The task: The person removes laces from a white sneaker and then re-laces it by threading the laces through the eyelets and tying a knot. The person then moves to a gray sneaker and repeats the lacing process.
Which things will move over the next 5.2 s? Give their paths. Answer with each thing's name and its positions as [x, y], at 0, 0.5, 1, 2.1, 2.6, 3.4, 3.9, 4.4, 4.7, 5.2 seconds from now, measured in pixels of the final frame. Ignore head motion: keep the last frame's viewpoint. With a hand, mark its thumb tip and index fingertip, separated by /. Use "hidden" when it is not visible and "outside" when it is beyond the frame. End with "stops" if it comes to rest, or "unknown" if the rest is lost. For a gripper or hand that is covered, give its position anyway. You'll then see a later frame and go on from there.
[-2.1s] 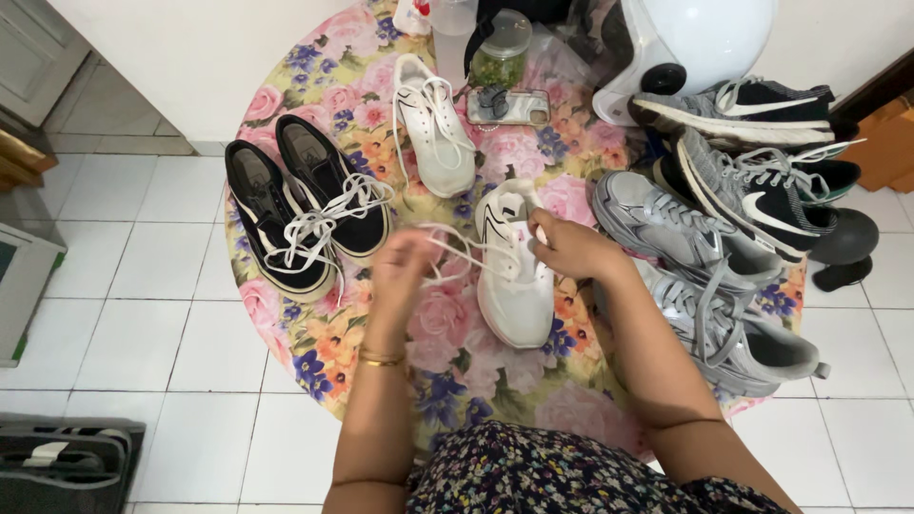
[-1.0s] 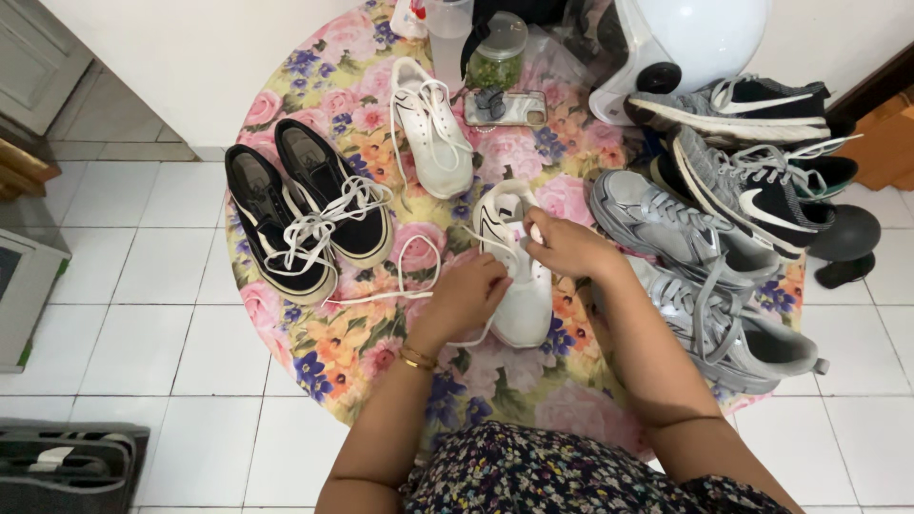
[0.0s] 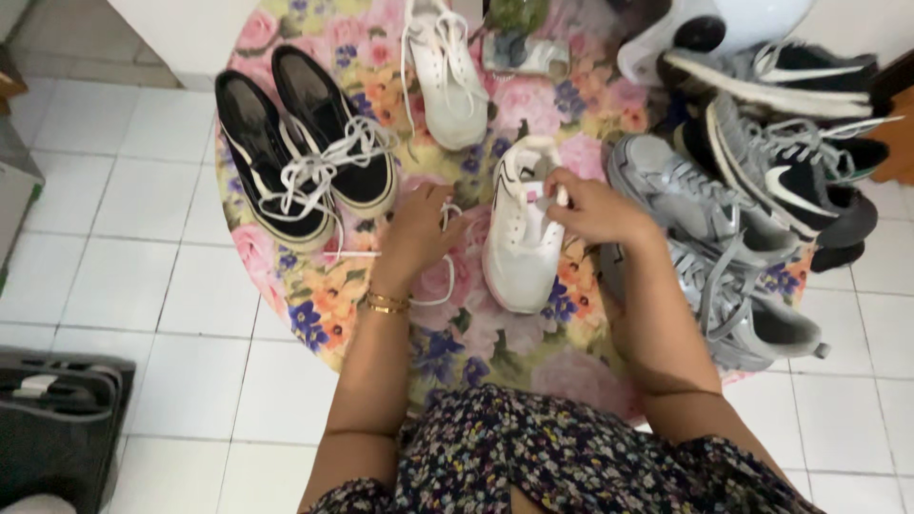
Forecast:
white sneaker with black markings: [523, 228] [542, 218] [539, 221] [523, 216] [514, 182] [398, 80] [408, 93] stops
white shoelace: [444, 250] [440, 240] [480, 219] [488, 197] [495, 141] [378, 39] [435, 5] [408, 32] hidden hidden
light gray running sneaker: [721, 310] [721, 310] [721, 310] [721, 310] [721, 310] [721, 310] [721, 310] [721, 310] [721, 310] [701, 271]
left hand: [465, 220]/[453, 192] [437, 257]/[436, 223] [491, 236]/[494, 218] [383, 147]/[372, 126] [362, 126]/[320, 106] [345, 141]/[333, 128] [327, 127]/[310, 123] [339, 118]/[284, 111] [351, 123]/[302, 122] [445, 130]/[413, 109]
right hand: [552, 212]/[550, 195] [567, 197]/[574, 162] [557, 223]/[560, 172] [486, 215]/[522, 171] [511, 139]/[512, 138] [374, 44]/[386, 32] outside [441, 40]/outside [602, 172]/[617, 139] [705, 275]/[755, 273]

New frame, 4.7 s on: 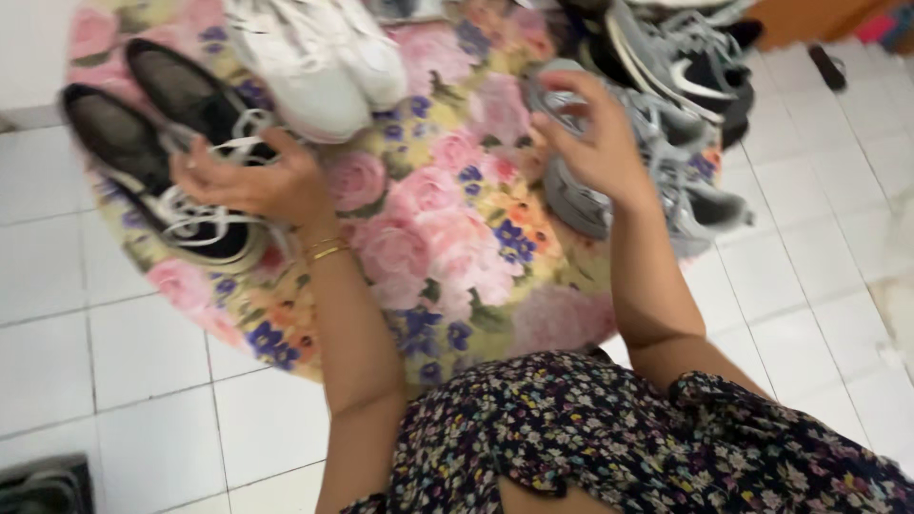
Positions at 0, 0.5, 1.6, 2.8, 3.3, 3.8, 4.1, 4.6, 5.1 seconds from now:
light gray running sneaker: [657, 207] [649, 197] [485, 185] [485, 185] [482, 182] [480, 187] [474, 192] [479, 196] [479, 198]
left hand: [253, 128]/[192, 139] [365, 112]/[322, 96] [479, 186]/[472, 136] [375, 129]/[369, 157] [354, 120]/[360, 142] [415, 135]/[397, 129] [471, 170]/[476, 133] [459, 177]/[454, 159] [467, 183]/[462, 152]
right hand: [541, 122]/[547, 84] [653, 199]/[695, 186] [504, 174]/[517, 135] [680, 86]/[676, 90] [688, 78]/[684, 81] [593, 114]/[584, 100] [516, 167]/[498, 127] [510, 176]/[512, 156] [506, 179]/[501, 152]

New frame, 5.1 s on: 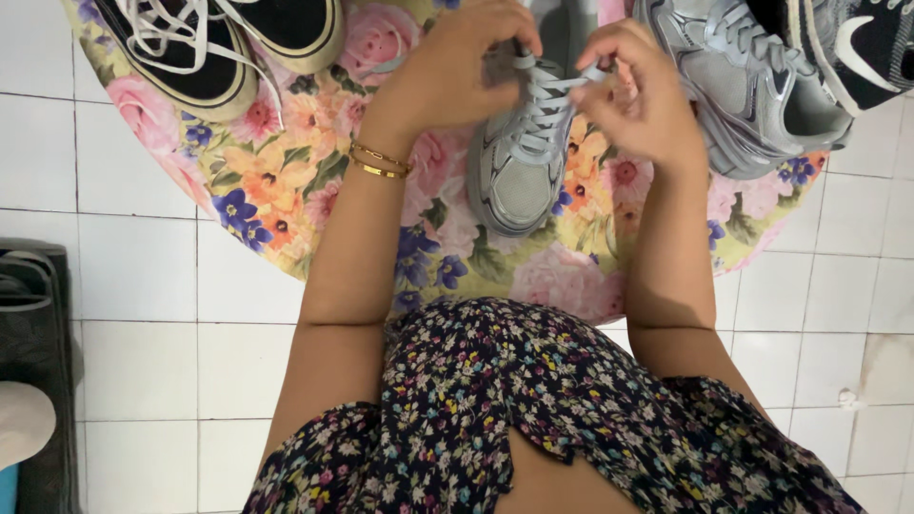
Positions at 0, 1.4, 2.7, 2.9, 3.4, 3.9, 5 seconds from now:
left hand: [523, 98]/[531, 52] [530, 121]/[552, 43] [526, 134]/[556, 44] [528, 137]/[556, 44] [522, 134]/[557, 38] [505, 149]/[560, 34] [503, 66]/[506, 23]
right hand: [573, 106]/[582, 67] [542, 153]/[543, 131] [552, 131]/[549, 123] [550, 133]/[545, 123] [556, 155]/[554, 131] [558, 159]/[563, 139] [592, 74]/[592, 49]

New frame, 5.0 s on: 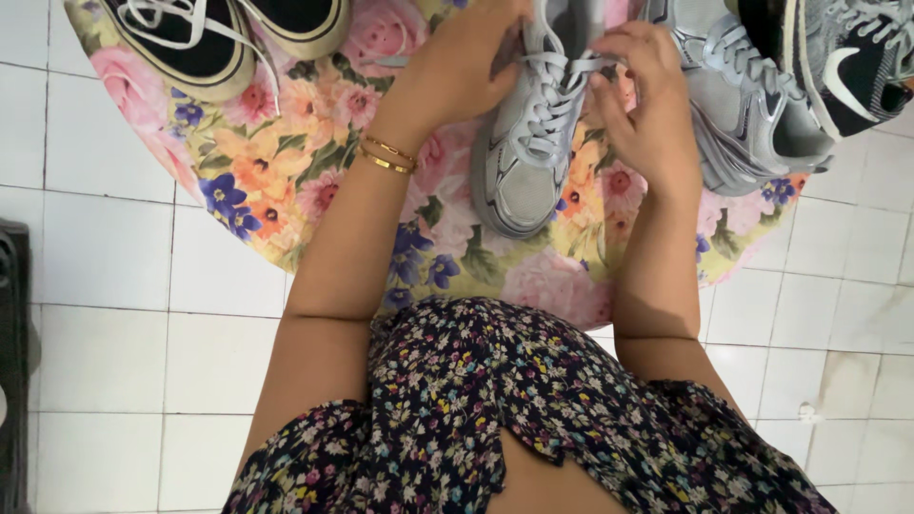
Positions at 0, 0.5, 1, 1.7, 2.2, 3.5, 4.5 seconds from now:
light gray running sneaker: [537, 114] [533, 113] [534, 144] [654, 125] [654, 125] [656, 138] outside
light gray running sneaker: [735, 97] [735, 97] [735, 97] [735, 97] [735, 97] [748, 108] outside
left hand: [515, 65]/[521, 23] [513, 5]/outside outside outside outside outside outside
right hand: [603, 78]/[604, 54] [615, 88]/[622, 33] [582, 156]/[595, 123] [732, 182]/[760, 158] [729, 188]/[753, 154] [686, 231]/[729, 184] outside

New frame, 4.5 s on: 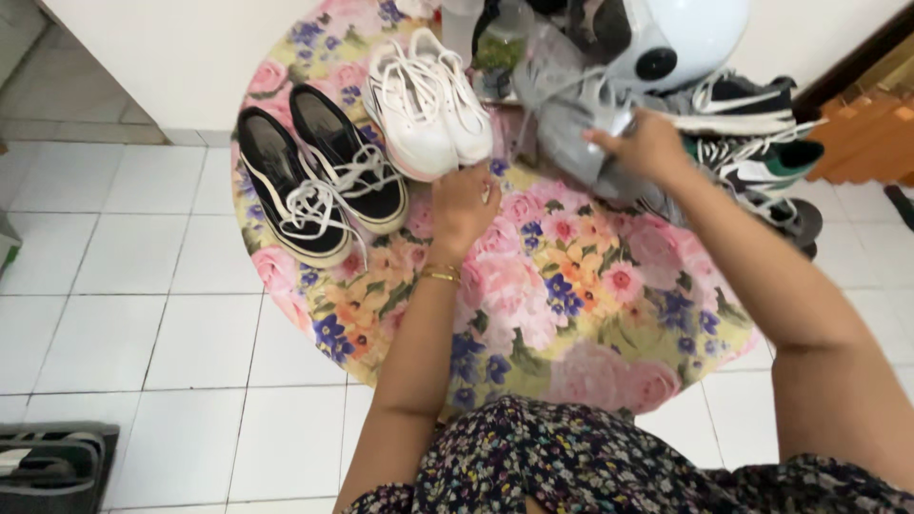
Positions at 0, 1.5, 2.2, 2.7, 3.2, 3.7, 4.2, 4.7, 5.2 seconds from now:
light gray running sneaker: [574, 128] [540, 131] [540, 131] [540, 131] [540, 131] [563, 118] outside outside outside
light gray running sneaker: [628, 128] [595, 145] [604, 127] [598, 127] [608, 125] [621, 144] outside outside [350, 13]
gray and black knit Nike sneaker: [721, 104] hidden [518, 263] [518, 245] [539, 220] [524, 237] [482, 238] [486, 226] [464, 223]
left hand: [496, 183]/[488, 184] [494, 183]/[487, 178] [507, 259]/[504, 227] [523, 233]/[512, 224] [535, 211]/[513, 205] [516, 194]/[500, 197] [510, 189]/[497, 195] [503, 184]/[491, 197] [490, 174]/[483, 174]

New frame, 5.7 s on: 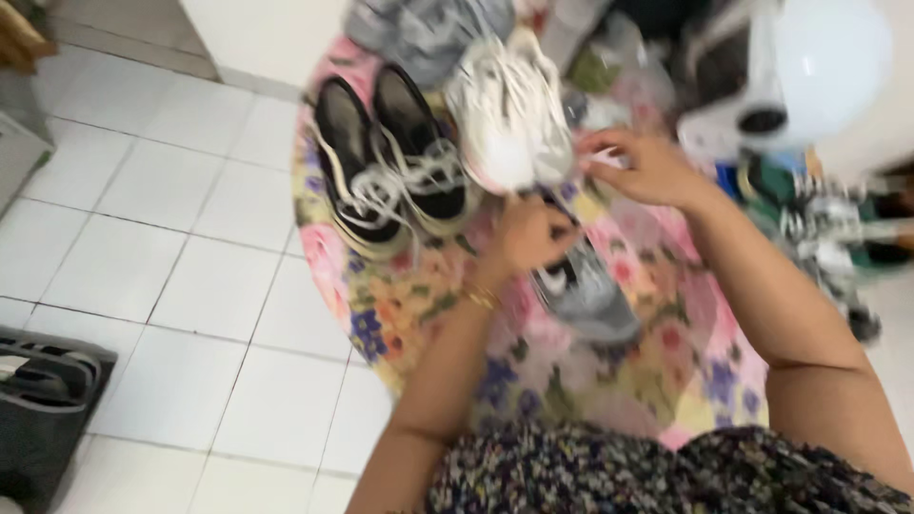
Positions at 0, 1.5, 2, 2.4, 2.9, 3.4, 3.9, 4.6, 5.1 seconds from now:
gray and black knit Nike sneaker: [574, 274] [596, 296] [604, 290] [598, 292] [595, 292] [594, 292] [599, 298] [596, 288] [609, 294]
left hand: [575, 235]/[563, 233] [629, 279]/[612, 277] [496, 209]/[499, 219] [514, 202]/[504, 194] [619, 273]/[615, 252] [562, 236]/[566, 226] [564, 236]/[536, 208] [546, 227]/[559, 232] [525, 217]/[522, 195]
right hand: [582, 169]/[576, 150] [653, 264]/[644, 269] [631, 272]/[620, 259] [669, 263]/[656, 266] [776, 271]/[760, 250] [634, 278]/[632, 257] [622, 289]/[630, 283] [834, 262]/[817, 270] [720, 272]/[725, 264]

